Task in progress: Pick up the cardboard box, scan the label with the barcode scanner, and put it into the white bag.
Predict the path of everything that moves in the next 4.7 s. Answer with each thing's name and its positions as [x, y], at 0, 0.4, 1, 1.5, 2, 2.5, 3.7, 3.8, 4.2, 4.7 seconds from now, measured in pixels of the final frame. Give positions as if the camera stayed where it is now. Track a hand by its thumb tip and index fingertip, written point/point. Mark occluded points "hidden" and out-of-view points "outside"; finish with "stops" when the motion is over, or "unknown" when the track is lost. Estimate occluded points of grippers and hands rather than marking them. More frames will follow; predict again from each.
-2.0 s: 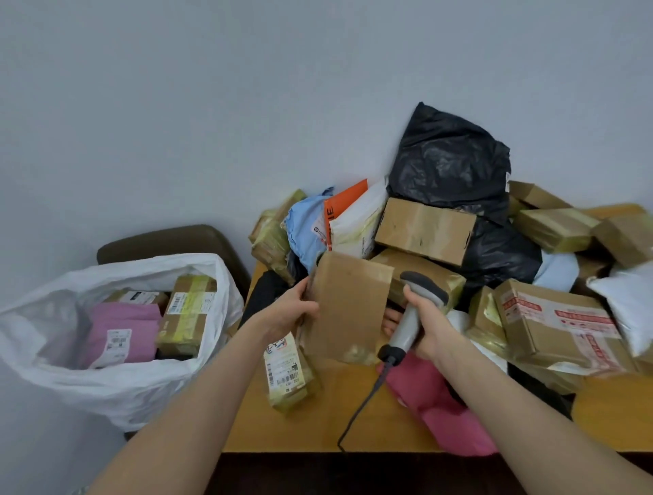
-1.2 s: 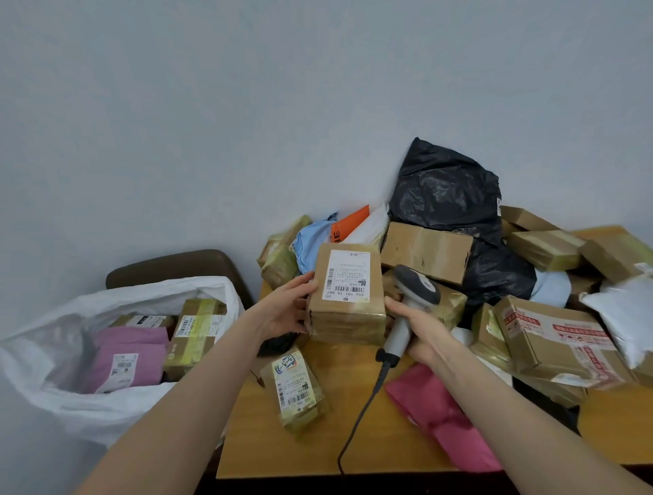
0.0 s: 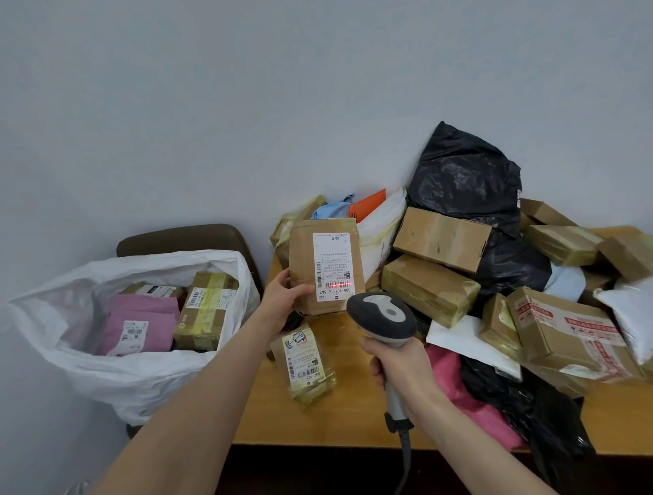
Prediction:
gray handheld barcode scanner: [387, 340] [383, 337] [227, 293] [146, 297] [155, 305] [172, 299] [355, 351] [362, 338] [398, 308] [397, 346]
brown cardboard box with white label: [326, 265] [320, 269] [173, 277] [117, 331] [105, 338] stops
small taped box with cartoon label: [303, 362] [303, 362] [303, 362] [303, 362] [303, 362] [303, 362] [314, 351] [319, 339] [331, 283] [339, 272]
left hand: [316, 287]/[301, 269] [311, 290]/[294, 272] [167, 299]/[146, 286] [116, 327]/[81, 314] [121, 348]/[130, 324] [140, 318]/[139, 305] [299, 359]/[300, 363] [305, 350]/[306, 353] [322, 310]/[310, 302] [333, 297]/[313, 287]
right hand: [359, 341]/[365, 356] [354, 340]/[362, 352] [203, 295]/[208, 300] [128, 302]/[132, 307] [140, 310]/[142, 313] [154, 292]/[160, 304] [335, 355]/[344, 355] [341, 344]/[348, 342] [375, 302]/[380, 305] [371, 346]/[371, 352]

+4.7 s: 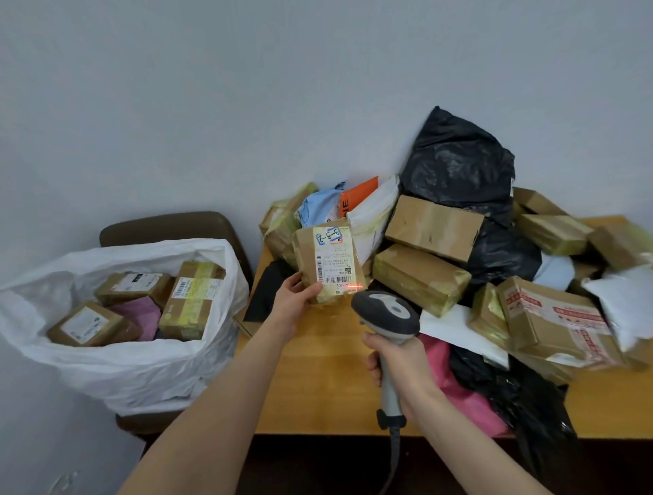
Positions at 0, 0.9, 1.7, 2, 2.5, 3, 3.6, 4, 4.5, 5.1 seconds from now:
gray handheld barcode scanner: [388, 337] [387, 332] [185, 280] [160, 284] [172, 291] [183, 289] [214, 297] [303, 307] [471, 280] [515, 222]
small taped box with cartoon label: [330, 261] [325, 264] [125, 276] [143, 311] [153, 335] stops
flat cardboard box with red-stamped label: [435, 228] [435, 228] [435, 228] [435, 228] [435, 228] [435, 228] [435, 228] [435, 228] [435, 228] [421, 240]
left hand: [323, 287]/[303, 276] [319, 289]/[301, 278] [121, 292]/[96, 284] [130, 319]/[123, 316] [138, 342]/[149, 312] [138, 326]/[144, 301] [175, 302]/[176, 280] [253, 304]/[254, 272] [394, 280]/[392, 249] [424, 215]/[403, 205]
right hand: [361, 337]/[360, 343] [359, 329]/[361, 334] [163, 285]/[170, 289] [143, 289]/[146, 293] [159, 296]/[160, 298] [167, 293]/[171, 296] [191, 294]/[196, 304] [281, 298]/[285, 309] [448, 266]/[448, 279] [496, 219]/[497, 221]

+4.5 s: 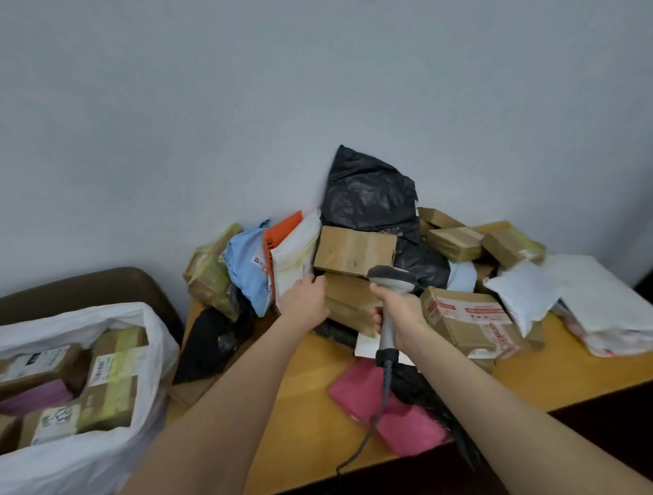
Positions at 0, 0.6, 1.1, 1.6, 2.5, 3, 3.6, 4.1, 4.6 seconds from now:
gray handheld barcode scanner: [391, 296] [422, 238] [426, 232] [445, 243] [410, 281] [379, 326] [370, 348] [353, 353] [328, 355]
flat cardboard box with red-stamped label: [355, 251] [353, 263] [360, 258] [353, 236] [317, 273] [300, 308] [301, 333] [290, 335] [281, 333]
left hand: [327, 307]/[321, 278] [348, 241]/[328, 234] [340, 205]/[323, 218] [334, 216]/[323, 217] [326, 277]/[315, 279] [292, 312]/[275, 309] [286, 335]/[270, 328] [273, 335]/[257, 328] [258, 334]/[243, 327]
right hand: [369, 287]/[372, 299] [407, 238]/[408, 239] [411, 224]/[412, 227] [428, 223]/[428, 238] [388, 283]/[394, 283] [353, 331]/[361, 341] [340, 352]/[352, 371] [321, 355]/[337, 378] [298, 357]/[306, 374]

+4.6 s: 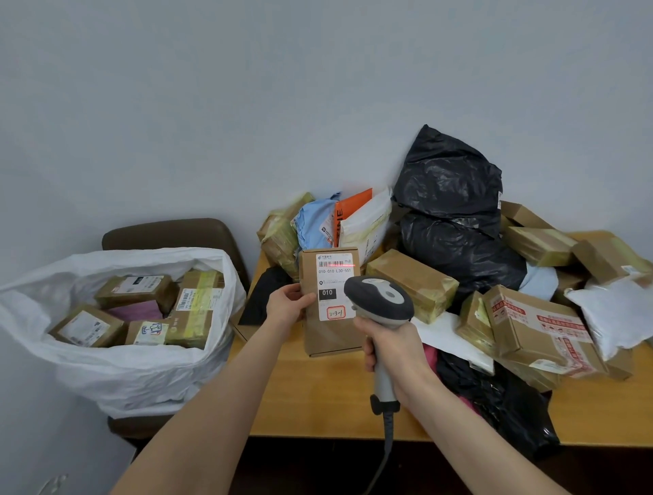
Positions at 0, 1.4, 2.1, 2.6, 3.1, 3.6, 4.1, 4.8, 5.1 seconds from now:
gray handheld barcode scanner: [381, 325] [175, 264] [240, 260] [390, 268] [459, 262] [469, 274] [503, 254] [494, 245] [498, 257]
flat cardboard box with red-stamped label: [333, 301] [145, 280] [157, 274] stops
long cardboard box wrapped in yellowish tape: [414, 283] [414, 283] [414, 283] [414, 283] [406, 279] [408, 278] [436, 248] [424, 237] [409, 252]
left hand: [314, 296]/[301, 287] [146, 281]/[126, 286] [200, 265]/[196, 259] [331, 258]/[319, 242] [401, 269]/[386, 277] [417, 286]/[407, 292] [411, 275]/[405, 230] [407, 236]/[406, 237] [396, 258]/[384, 251]
right hand: [351, 320]/[358, 337] [159, 267]/[161, 270] [222, 258]/[224, 265] [369, 261]/[371, 270] [442, 258]/[445, 264] [452, 263]/[459, 271] [488, 230]/[469, 250] [463, 254]/[468, 242] [474, 249]/[475, 260]

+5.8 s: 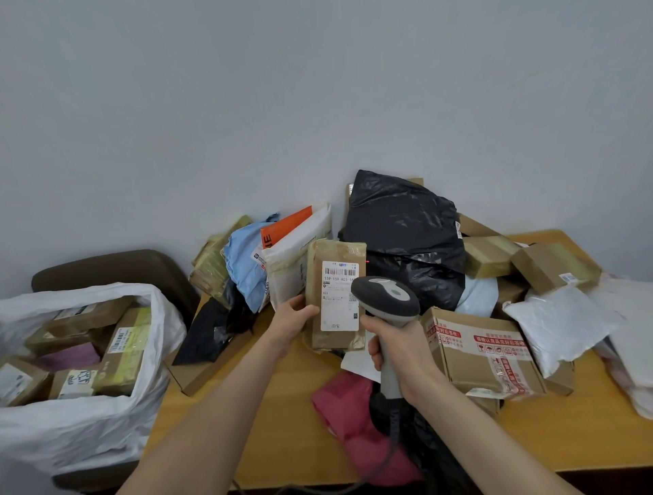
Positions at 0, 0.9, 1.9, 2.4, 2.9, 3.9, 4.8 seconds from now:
gray handheld barcode scanner: [387, 322] [393, 328] [279, 336] [44, 336] [42, 316] [47, 321] [268, 293]
long cardboard box wrapped in yellowish tape: [336, 295] [337, 294] [254, 313] [63, 352] [43, 351] [32, 355] [37, 355]
left hand: [323, 307]/[309, 297] [320, 311]/[315, 299] [228, 342]/[224, 334] outside/[13, 374] outside/[4, 359] [11, 344]/outside [228, 279]/[220, 260]
right hand: [360, 320]/[361, 333] [363, 322]/[365, 337] [250, 336]/[252, 335] [11, 340]/[24, 343] [23, 321]/[24, 325] [33, 321]/[34, 325] [251, 286]/[251, 294]

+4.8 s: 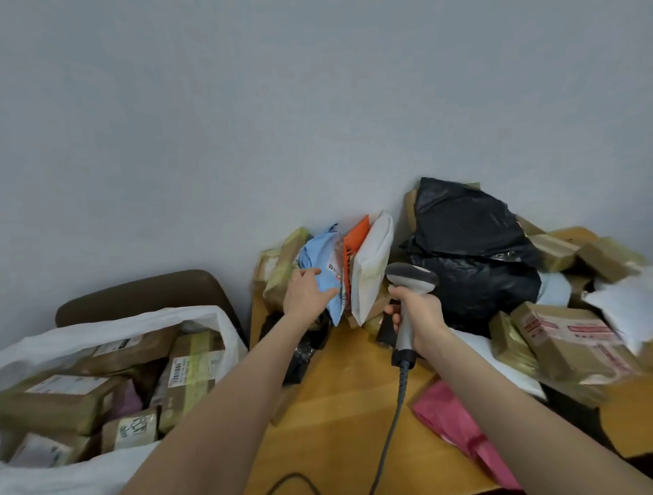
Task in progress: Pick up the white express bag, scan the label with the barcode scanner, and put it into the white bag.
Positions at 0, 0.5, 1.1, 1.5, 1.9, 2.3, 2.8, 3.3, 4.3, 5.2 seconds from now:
gray handheld barcode scanner: [409, 296] [444, 267] [470, 246] [483, 246] [502, 253] [485, 256] [487, 257] [497, 291] [499, 301] [181, 337]
white padded express mailer: [370, 265] [373, 266] [390, 234] [403, 249] [430, 234] [419, 270] [424, 269] [405, 271] [388, 281] [111, 400]
left hand: [337, 288]/[318, 270] [386, 257]/[368, 251] [390, 235]/[367, 237] [385, 257]/[377, 263] [467, 261]/[454, 259] [382, 250]/[368, 251] [388, 261]/[374, 260] [368, 263]/[359, 263] [347, 279]/[334, 277] [25, 395]/[10, 411]
right hand: [387, 291]/[389, 298] [426, 262]/[425, 267] [446, 245]/[450, 243] [462, 255]/[465, 249] [479, 253]/[483, 252] [462, 257]/[464, 255] [462, 256]/[468, 254] [472, 295]/[479, 305] [471, 304]/[483, 318] [162, 346]/[164, 349]

